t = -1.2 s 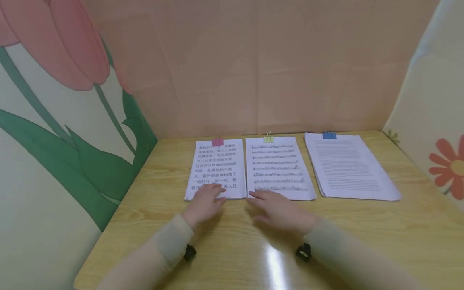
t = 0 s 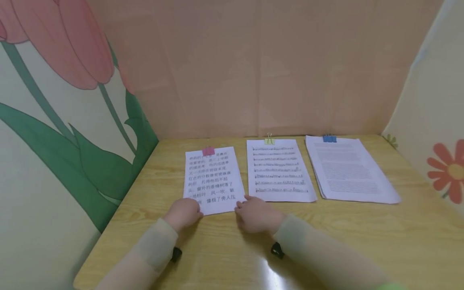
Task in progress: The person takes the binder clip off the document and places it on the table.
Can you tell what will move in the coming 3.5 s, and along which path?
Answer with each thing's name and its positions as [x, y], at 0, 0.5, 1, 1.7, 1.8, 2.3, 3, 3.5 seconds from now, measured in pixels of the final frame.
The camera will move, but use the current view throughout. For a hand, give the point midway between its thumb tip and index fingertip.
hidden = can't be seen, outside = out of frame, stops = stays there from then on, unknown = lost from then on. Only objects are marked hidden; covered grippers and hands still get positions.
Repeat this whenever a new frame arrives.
document with large Chinese text: [212, 180] [213, 187] [214, 194] [217, 200] [217, 200] [217, 200] [216, 198] [244, 200]
pink binder clip: [208, 151] [208, 156] [208, 160] [208, 164] [208, 164] [209, 164] [203, 153] [237, 148]
left hand: [208, 219] [207, 214] [199, 175] [199, 173] [198, 172] [196, 167] [194, 161] [226, 154]
right hand: [245, 216] [247, 227] [250, 234] [255, 242] [255, 244] [254, 244] [257, 220] [270, 161]

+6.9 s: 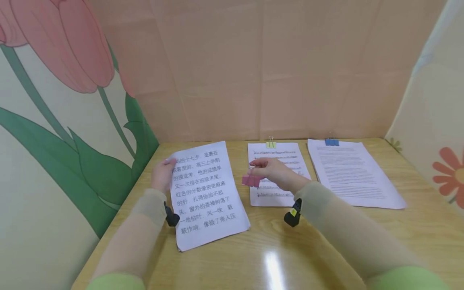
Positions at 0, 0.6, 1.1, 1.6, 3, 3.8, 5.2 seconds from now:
document with large Chinese text: [207, 194] [194, 189] [192, 188] [191, 190] [192, 191] [192, 184] [177, 165]
pink binder clip: [251, 180] [239, 191] [236, 194] [237, 193] stops
left hand: [183, 158] [172, 156] stops
right hand: [258, 168] [245, 180] [243, 185] [247, 184] [224, 221] [228, 217] [298, 200]

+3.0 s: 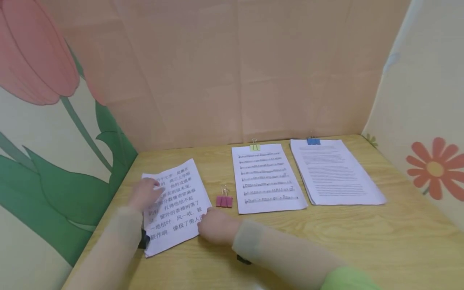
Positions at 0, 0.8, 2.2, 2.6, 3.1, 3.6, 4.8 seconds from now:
document with large Chinese text: [175, 205] [175, 197] [158, 176] stops
sheet music document: [265, 177] [265, 177] [265, 177] [267, 177] [267, 193] [268, 199] [269, 198]
yellow binder clip: [254, 147] [254, 147] [254, 147] [256, 147] [254, 158] [254, 163] [254, 162]
right hand: [212, 233] [216, 228] [285, 203] [286, 204] [289, 223] [290, 232] [289, 235]

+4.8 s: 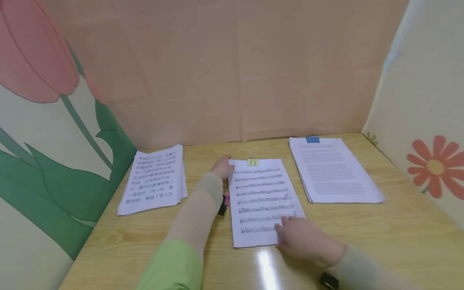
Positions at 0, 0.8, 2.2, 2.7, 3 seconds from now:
sheet music document: [264, 200] [265, 195] [267, 206] [266, 211] [266, 211]
yellow binder clip: [252, 162] [261, 151] stops
left hand: [241, 162] [248, 151] [241, 154] stops
right hand: [285, 237] [287, 238] [260, 141] [263, 146] [264, 147]

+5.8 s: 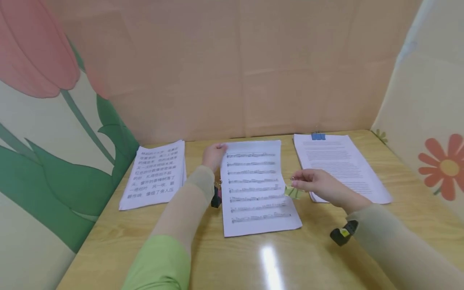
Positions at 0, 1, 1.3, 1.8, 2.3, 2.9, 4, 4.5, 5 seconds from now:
sheet music document: [255, 188] [255, 186] [255, 186] [255, 189] [256, 189] [255, 188] [242, 180] [232, 176] [223, 172]
pink binder clip: [220, 193] [220, 193] [220, 193] [220, 193] [220, 193] [220, 193] [202, 193] [192, 191] [185, 189]
left hand: [236, 145] [234, 147] [235, 147] [236, 153] [251, 225] [251, 229] [241, 217] [231, 210] [224, 202]
right hand: [300, 181] [291, 186] [271, 226] [268, 226] [269, 227] [268, 225] [330, 173] [368, 183] [365, 184]

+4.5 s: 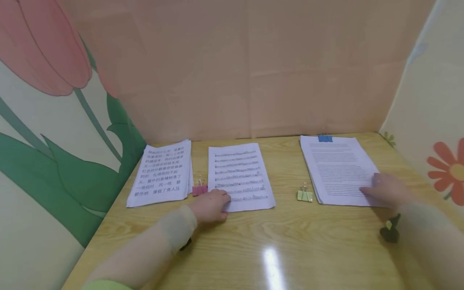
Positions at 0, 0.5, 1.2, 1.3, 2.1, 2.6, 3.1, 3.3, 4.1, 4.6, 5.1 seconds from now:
sheet music document: [239, 176] [230, 172] stops
document with small dense text: [344, 170] [343, 170] [326, 177] [322, 178] [303, 191] [304, 191] [304, 192] [303, 193] [319, 206] [325, 215] [316, 223]
yellow binder clip: [304, 196] [304, 196] [290, 196] [286, 198] [263, 203] [263, 203] [263, 203] [257, 202] stops
blue binder clip: [325, 139] [325, 138] [309, 144] [305, 145] [288, 154] [287, 154] [288, 155] [291, 155] [319, 162] [318, 163] [305, 165]
left hand: [238, 210] [230, 202] [232, 200] [232, 200] [232, 200] [232, 200] [232, 200] [232, 200] [232, 199] [232, 199] [233, 195]
right hand: [376, 186] [374, 187] [357, 199] [353, 200] [335, 215] [321, 157] [315, 158] [320, 161] [354, 168] [357, 164] [343, 164]

